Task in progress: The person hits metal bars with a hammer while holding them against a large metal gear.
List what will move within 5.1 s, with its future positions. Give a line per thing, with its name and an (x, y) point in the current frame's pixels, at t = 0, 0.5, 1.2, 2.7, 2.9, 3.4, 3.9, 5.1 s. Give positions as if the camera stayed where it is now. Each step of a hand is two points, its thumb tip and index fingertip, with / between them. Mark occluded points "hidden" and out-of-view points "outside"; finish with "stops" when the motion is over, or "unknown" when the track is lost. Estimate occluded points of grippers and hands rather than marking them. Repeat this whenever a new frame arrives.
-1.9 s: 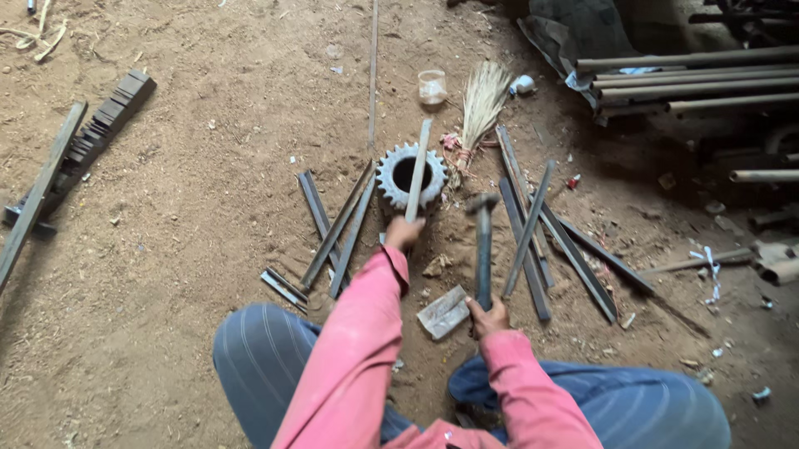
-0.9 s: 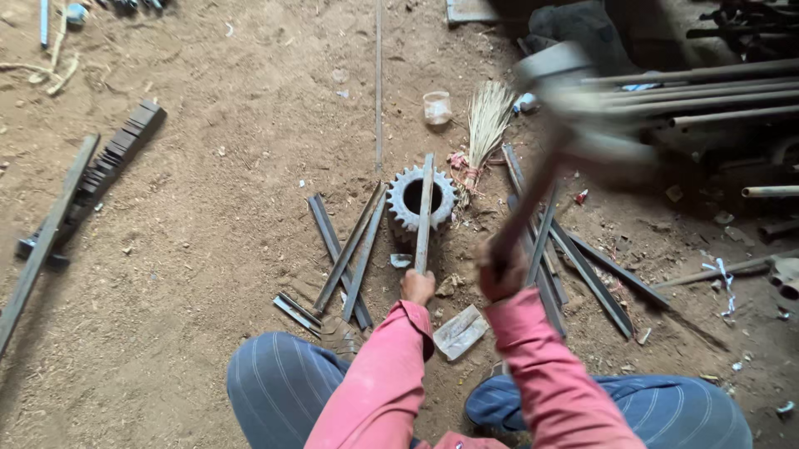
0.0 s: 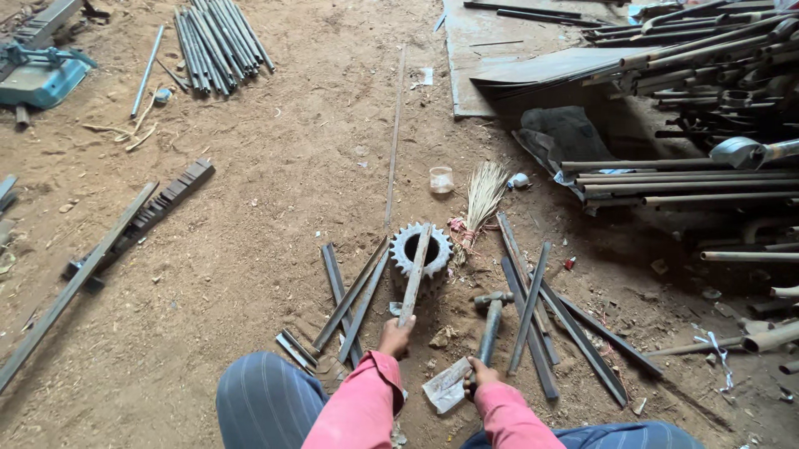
ball-peen hammer: (491, 332) (489, 295) (480, 245) (527, 227) (444, 253) (470, 344) (467, 343) (438, 257)
short metal bar: (416, 276) (414, 278) (415, 283) (415, 290) (417, 290) (421, 270) (433, 252) (421, 277)
left hand: (417, 310)/(412, 327) (401, 331)/(388, 332) (404, 340)/(392, 344) (403, 343)/(389, 350) (401, 345)/(385, 348) (419, 277)/(435, 286) (430, 249)/(451, 269) (430, 338)/(430, 345)
right hand: (468, 350)/(468, 363) (472, 340)/(482, 346) (472, 296)/(485, 283) (451, 249)/(467, 237) (451, 313)/(458, 299) (462, 387)/(472, 394) (459, 386)/(469, 397) (444, 302)/(457, 303)

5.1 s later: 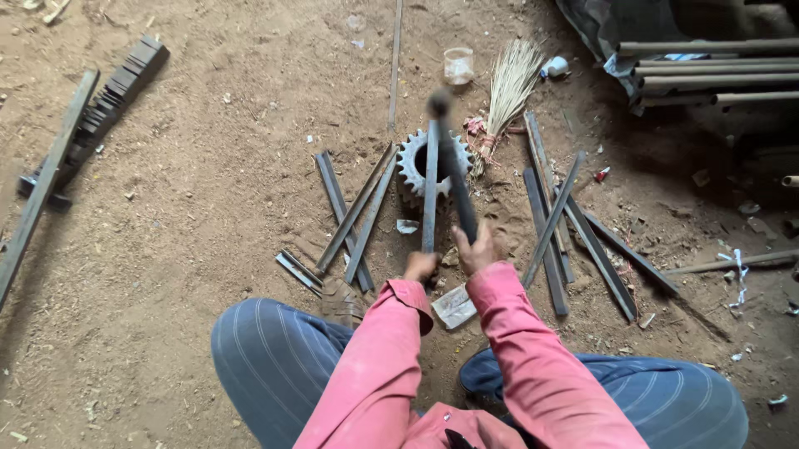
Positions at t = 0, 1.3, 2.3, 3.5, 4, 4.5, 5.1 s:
ball-peen hammer: (454, 172) (497, 250) (495, 255) (475, 287) (475, 287) (475, 287) (473, 243)
short metal bar: (431, 190) (445, 165) (445, 158) (460, 205) (506, 196) (424, 165) (434, 167)
left hand: (440, 254)/(439, 262) (442, 171)/(457, 189) (444, 163)/(459, 177) (451, 197)/(470, 168) (433, 255)/(435, 241) (431, 205)/(417, 212) (435, 190)/(447, 194)
right hand: (460, 223)/(473, 223) (472, 280)/(483, 291) (475, 283)/(475, 293) (466, 228)/(470, 223) (467, 213)/(476, 210) (453, 263)/(484, 245) (441, 281)/(467, 260)

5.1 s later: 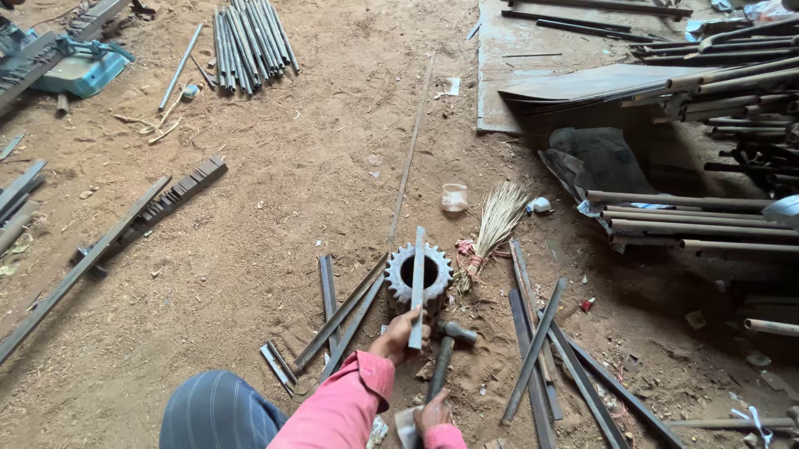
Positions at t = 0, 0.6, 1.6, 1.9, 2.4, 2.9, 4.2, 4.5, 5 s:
ball-peen hammer: (443, 364) (462, 351) (444, 397) (442, 397) (460, 332) (394, 303) (446, 397) (444, 380) (457, 366)
short metal bar: (418, 287) (411, 291) (407, 276) (407, 276) (400, 287) (413, 290) (458, 341) (494, 367) (494, 367)
short metal bar: (352, 328) (352, 328) (352, 328) (352, 328) (352, 328) (352, 328) (352, 328) (352, 328) (345, 311)
left hand: (416, 307)/(429, 314) (411, 309)/(421, 313) (415, 266)/(433, 294) (416, 267)/(431, 291) (421, 342)/(415, 351) (427, 357)/(419, 361) (466, 409)/(467, 390) (375, 377)/(359, 369) (343, 364)/(328, 354)
right hand: (417, 406)/(448, 387) (447, 387)/(458, 388) (441, 425)/(446, 443) (442, 429)/(445, 447) (452, 393)/(462, 390) (418, 375)/(434, 374) (431, 446)/(451, 444) (439, 443)/(464, 436) (457, 413)/(472, 419)

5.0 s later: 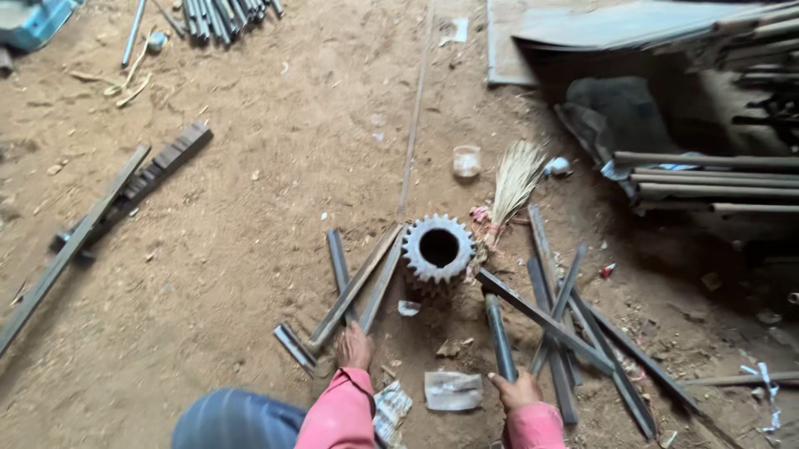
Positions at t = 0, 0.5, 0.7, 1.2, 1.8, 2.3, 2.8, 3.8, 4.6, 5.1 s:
ball-peen hammer: (498, 334) (507, 335) (503, 335) (523, 340) (513, 352) (666, 306) (506, 315) (513, 303) (501, 355) (504, 353)
short metal bar: (380, 284) (415, 254) (431, 247) (448, 341) (448, 335) (444, 333) (446, 338) (437, 347) (476, 288) (466, 268)
left hand: (372, 331)/(356, 322) (415, 298)/(413, 287) (430, 299)/(422, 284) (428, 350)/(421, 359) (432, 350)/(420, 363) (422, 363)/(412, 379) (423, 371)/(408, 386) (416, 358)/(407, 372) (456, 249)/(474, 280) (462, 277)/(467, 290)
right hand: (491, 374)/(505, 379) (488, 363)/(501, 376) (483, 373)/(491, 382) (503, 345)/(505, 357) (497, 361)/(496, 373) (636, 333)/(621, 338) (485, 353)/(492, 355) (496, 356)/(515, 350) (481, 383)/(497, 390) (488, 383)/(498, 388)

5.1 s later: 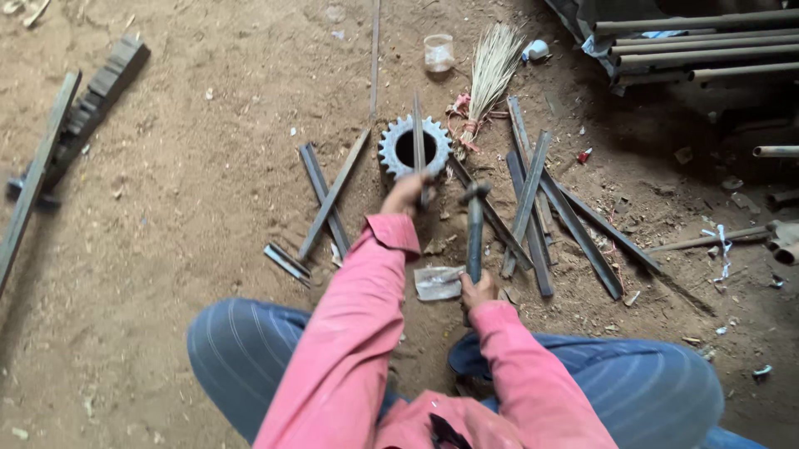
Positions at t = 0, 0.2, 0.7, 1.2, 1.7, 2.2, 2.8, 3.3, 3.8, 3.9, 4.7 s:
ball-peen hammer: (474, 239) (531, 178) (479, 122) (460, 142) (476, 220) (476, 227) (471, 235) (468, 239) (470, 219) (490, 165) (496, 112)
short metal bar: (419, 143) (423, 150) (419, 152) (421, 157) (413, 141) (422, 80) (412, 159) (420, 118) (420, 120) (416, 125) (412, 160)
left hand: (427, 170)/(433, 183) (429, 208)/(419, 212) (425, 216)/(418, 221) (427, 222)/(418, 226) (427, 184)/(410, 182) (412, 94)/(429, 102) (425, 181)/(423, 180) (423, 124)/(438, 138) (431, 145)/(433, 148) (429, 174)/(432, 180) (417, 224)/(411, 229)
right hand: (461, 268)/(470, 272) (493, 243)/(500, 234) (475, 222)/(463, 214) (458, 199)/(472, 187) (471, 249)/(485, 257) (465, 245)/(470, 261) (458, 254)/(465, 268) (460, 265)/(460, 275) (460, 266)/(466, 266) (471, 242)/(480, 235) (456, 196)/(474, 185)

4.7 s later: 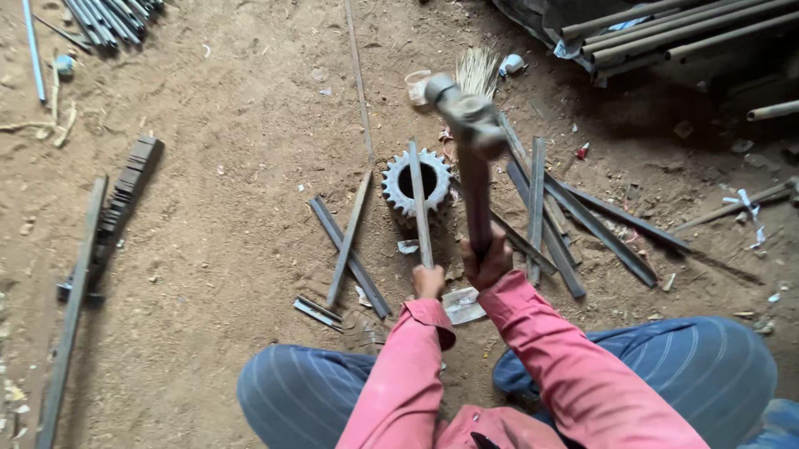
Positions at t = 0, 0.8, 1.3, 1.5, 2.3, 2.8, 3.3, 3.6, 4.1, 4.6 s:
ball-peen hammer: (474, 181) (495, 260) (492, 261) (494, 263) (503, 298) (503, 298) (497, 277) (495, 287) (484, 286) (480, 257)
short metal bar: (419, 205) (425, 183) (431, 168) (430, 172) (458, 248) (461, 225) (411, 217) (415, 201) (417, 178) (401, 186)
left hand: (437, 266)/(432, 271) (417, 185)/(439, 201) (424, 168)/(457, 184) (431, 172)/(452, 183) (487, 301)/(490, 304) (433, 253)/(432, 241) (427, 223)/(428, 235) (415, 211)/(429, 219) (420, 179)/(439, 189) (436, 229)/(435, 239)
right hand: (465, 240)/(481, 225) (491, 286)/(500, 292) (488, 289)/(499, 294) (489, 293)/(499, 294) (468, 258)/(468, 261) (491, 215)/(491, 203) (481, 301)/(494, 278) (479, 310)/(498, 288) (472, 316)/(494, 303) (475, 288)/(482, 283)

